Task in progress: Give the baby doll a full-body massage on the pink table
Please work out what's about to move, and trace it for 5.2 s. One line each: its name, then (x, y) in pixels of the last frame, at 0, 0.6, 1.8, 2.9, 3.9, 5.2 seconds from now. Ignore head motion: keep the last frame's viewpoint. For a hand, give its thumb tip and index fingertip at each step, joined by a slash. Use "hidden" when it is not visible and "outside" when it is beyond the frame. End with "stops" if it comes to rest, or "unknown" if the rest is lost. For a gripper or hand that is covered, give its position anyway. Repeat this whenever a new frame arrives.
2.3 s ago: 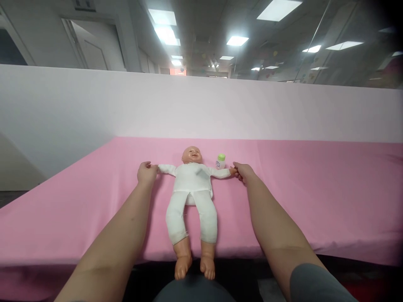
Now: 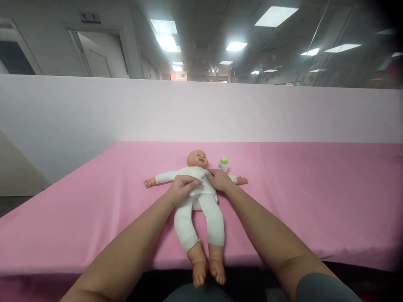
left hand: (199, 183)/(203, 183) (195, 177)/(193, 170) (195, 181)/(197, 176) (185, 170)/(186, 171) (212, 199)/(218, 195) (191, 174)/(192, 168)
right hand: (206, 172)/(206, 172) (209, 173)/(205, 173) (203, 173)/(206, 173) (191, 208)/(183, 202) (209, 174)/(207, 174) (203, 179)/(201, 170)

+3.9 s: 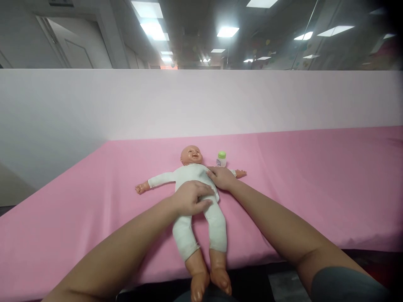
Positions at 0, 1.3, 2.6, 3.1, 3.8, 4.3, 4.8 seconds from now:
left hand: (211, 199)/(218, 194) (187, 172)/(188, 166) (153, 168)/(148, 164) (150, 167)/(150, 168) stops
right hand: (206, 171)/(204, 170) (201, 177)/(198, 168) (232, 170)/(236, 164) (229, 162)/(229, 162) (229, 160)/(229, 164) (231, 166)/(231, 167) (231, 164)/(230, 165)

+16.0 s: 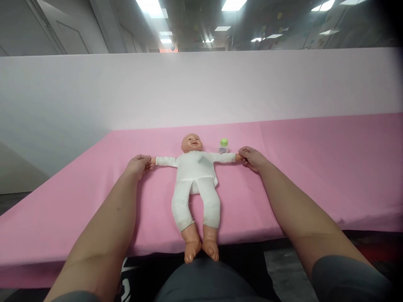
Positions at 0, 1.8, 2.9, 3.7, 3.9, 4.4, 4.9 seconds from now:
right hand: (237, 151)/(241, 153) (226, 160)/(224, 157) (214, 163)/(207, 153) (223, 152)/(228, 141) (218, 157)/(216, 146) (213, 166)/(203, 159) (225, 152)/(229, 143)

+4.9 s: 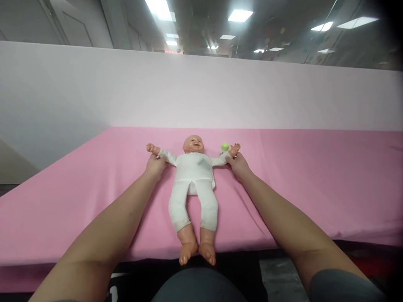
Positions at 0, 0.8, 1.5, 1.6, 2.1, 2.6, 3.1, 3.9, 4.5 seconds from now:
left hand: (169, 157)/(165, 154) (176, 158)/(173, 153) (181, 170)/(185, 163) (181, 167)/(182, 160) (163, 157)/(160, 154) (163, 155)/(158, 152) (184, 166)/(187, 161) unknown
right hand: (226, 157)/(230, 148) (217, 160)/(220, 150) (211, 170)/(203, 164) (213, 167)/(208, 159) (228, 157)/(239, 151) (227, 159)/(242, 147) (210, 169)/(205, 165) (232, 157)/(241, 149) (232, 158)/(231, 159)

